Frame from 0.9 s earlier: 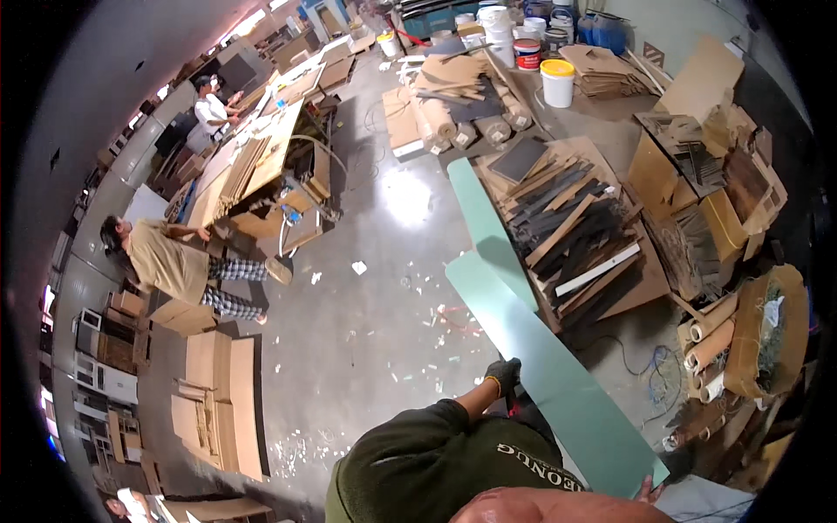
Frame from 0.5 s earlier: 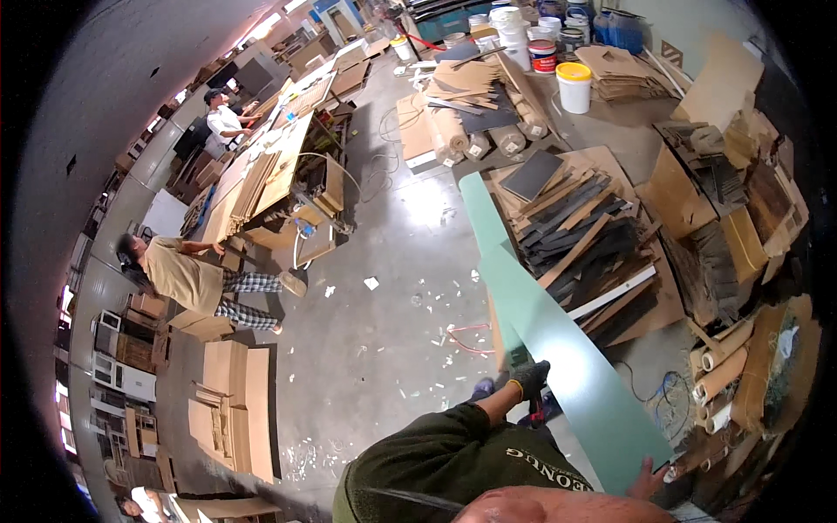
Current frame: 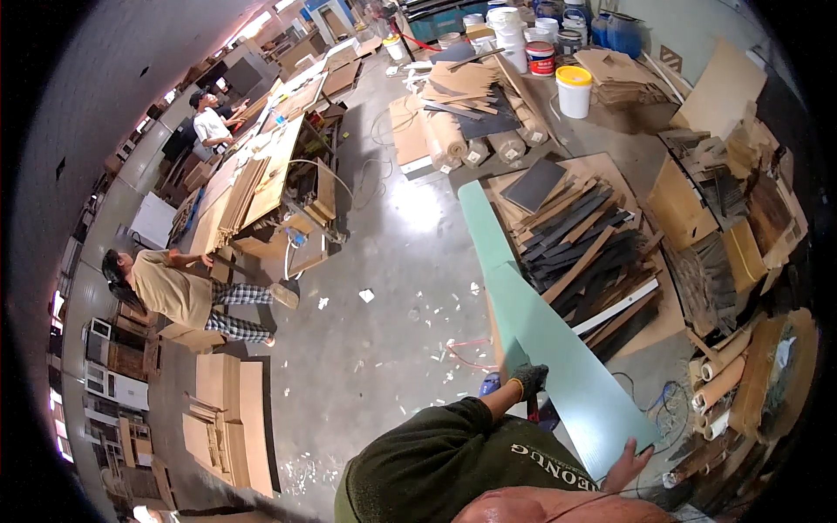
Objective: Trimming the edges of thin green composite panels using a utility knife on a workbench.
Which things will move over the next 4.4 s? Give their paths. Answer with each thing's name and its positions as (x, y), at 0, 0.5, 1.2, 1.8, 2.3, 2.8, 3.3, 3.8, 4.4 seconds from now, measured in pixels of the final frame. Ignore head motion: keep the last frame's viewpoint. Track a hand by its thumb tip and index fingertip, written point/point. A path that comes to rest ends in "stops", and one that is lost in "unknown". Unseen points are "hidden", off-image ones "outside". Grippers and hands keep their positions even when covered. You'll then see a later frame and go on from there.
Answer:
long green composite panel: (556, 356) (546, 342) (537, 330) (537, 325) (530, 311) (521, 291) (496, 257) (502, 271) (502, 271)
red and black utility knife: (532, 408) (529, 405) (517, 398) (511, 395) (502, 400) (494, 401) (481, 359) hidden hidden
left hand: (547, 371)/(542, 375) (542, 365)/(540, 374) (534, 360)/(530, 369) (523, 369)/(523, 360) (517, 369)/(519, 362) (519, 369)/(512, 356) (505, 311)/(503, 316) (488, 359)/(478, 362) (475, 376)/(470, 378)
right hand: (636, 438)/(650, 441) (619, 433)/(631, 429) (595, 420)/(610, 409) (585, 412)/(602, 399) (569, 388)/(602, 367) (549, 364)/(573, 348) (533, 317)/(555, 303) (563, 400)/(575, 394) (580, 414)/(582, 413)

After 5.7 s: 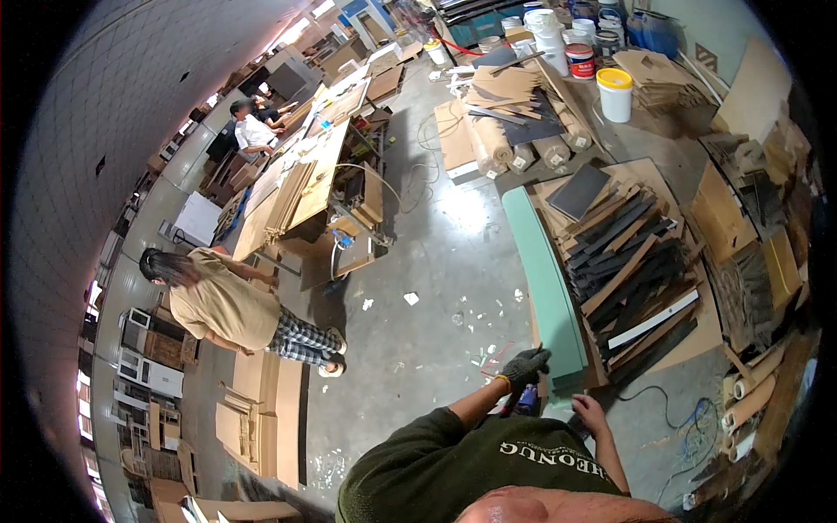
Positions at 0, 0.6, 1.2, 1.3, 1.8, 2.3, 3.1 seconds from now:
red and black utility knife: (511, 403) (564, 392) (569, 392) (568, 392) (567, 383) (568, 376) (565, 367)
left hand: (547, 362)/(552, 356) (573, 350)/(584, 349) (572, 362)/(580, 362) (573, 360)/(581, 363) (571, 353)/(582, 354) (570, 343)/(577, 341) (553, 337)/(547, 318)
right hand: (574, 403)/(575, 397) (554, 404)/(565, 375) (570, 386)/(564, 387) (571, 388)/(565, 389) (575, 378)/(567, 377) (573, 372)/(565, 371) (572, 381)/(575, 369)

